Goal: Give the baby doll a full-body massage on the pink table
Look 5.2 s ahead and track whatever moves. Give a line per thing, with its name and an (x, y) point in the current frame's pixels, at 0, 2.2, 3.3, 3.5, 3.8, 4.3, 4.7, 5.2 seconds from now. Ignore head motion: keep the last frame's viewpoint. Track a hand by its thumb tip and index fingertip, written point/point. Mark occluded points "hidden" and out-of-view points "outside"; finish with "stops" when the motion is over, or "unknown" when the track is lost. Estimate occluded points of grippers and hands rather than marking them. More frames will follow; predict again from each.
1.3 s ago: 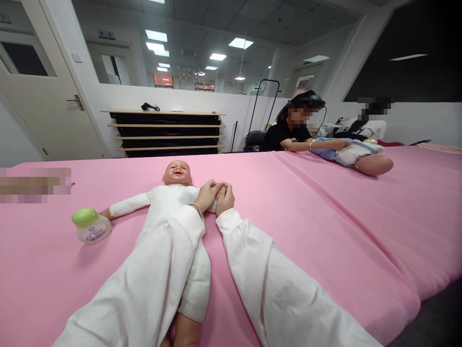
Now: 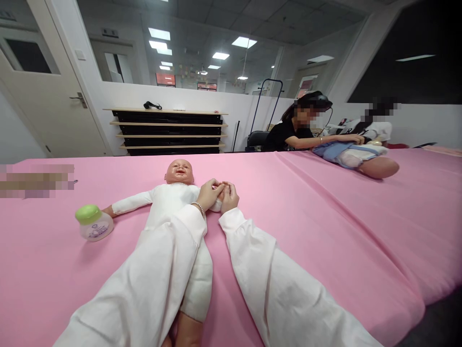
small clear jar with green lid: (94, 223) (94, 223) (94, 223) (94, 223) (87, 221) (63, 229) stops
right hand: (227, 185)/(223, 184) (224, 194)/(218, 182) (153, 186)/(148, 183) (132, 197)/(131, 189) (124, 192)/(124, 197) (116, 198)/(119, 193) (114, 198)/(106, 190) (120, 186)/(123, 190)

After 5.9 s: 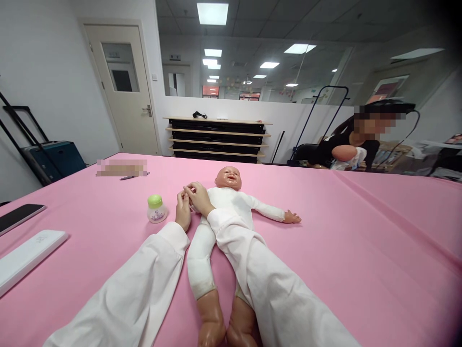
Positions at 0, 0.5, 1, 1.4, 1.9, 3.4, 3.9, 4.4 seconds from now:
baby doll in white bodysuit: (226, 217) (226, 217) (226, 217) (226, 216) (230, 224) (236, 215) stops
left hand: (186, 193)/(189, 191) (182, 193)/(184, 193) (174, 196)/(167, 191) (179, 200)/(175, 191) (180, 201)/(178, 192) unknown
right hand: (183, 188)/(184, 186) (183, 188)/(182, 189) (181, 198)/(179, 196) (180, 198)/(181, 197) (185, 261)/(175, 251) (198, 309)/(192, 280) (199, 323)/(197, 292) (205, 335)/(196, 290)

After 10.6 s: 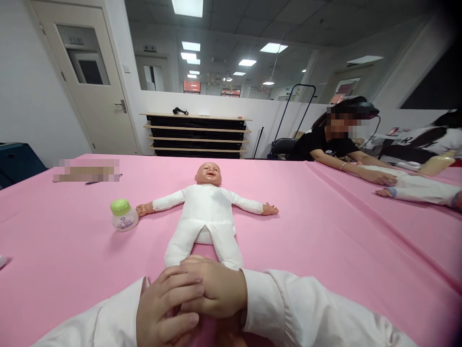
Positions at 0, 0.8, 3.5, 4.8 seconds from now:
left hand: (189, 325)/(198, 321) (201, 315)/(216, 322) outside/(288, 327) outside/(293, 344)
right hand: (176, 309)/(178, 305) outside/(214, 341) unknown

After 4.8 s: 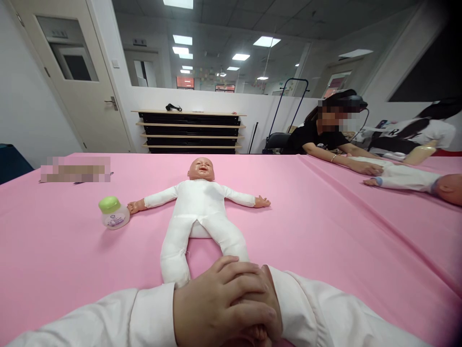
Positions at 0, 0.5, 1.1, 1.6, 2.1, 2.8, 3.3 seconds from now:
left hand: outside/(277, 325) (266, 346)/(276, 321) outside/(277, 324) (261, 343)/(276, 323) outside/(280, 324) (264, 339)/(279, 324) outside/(279, 324)

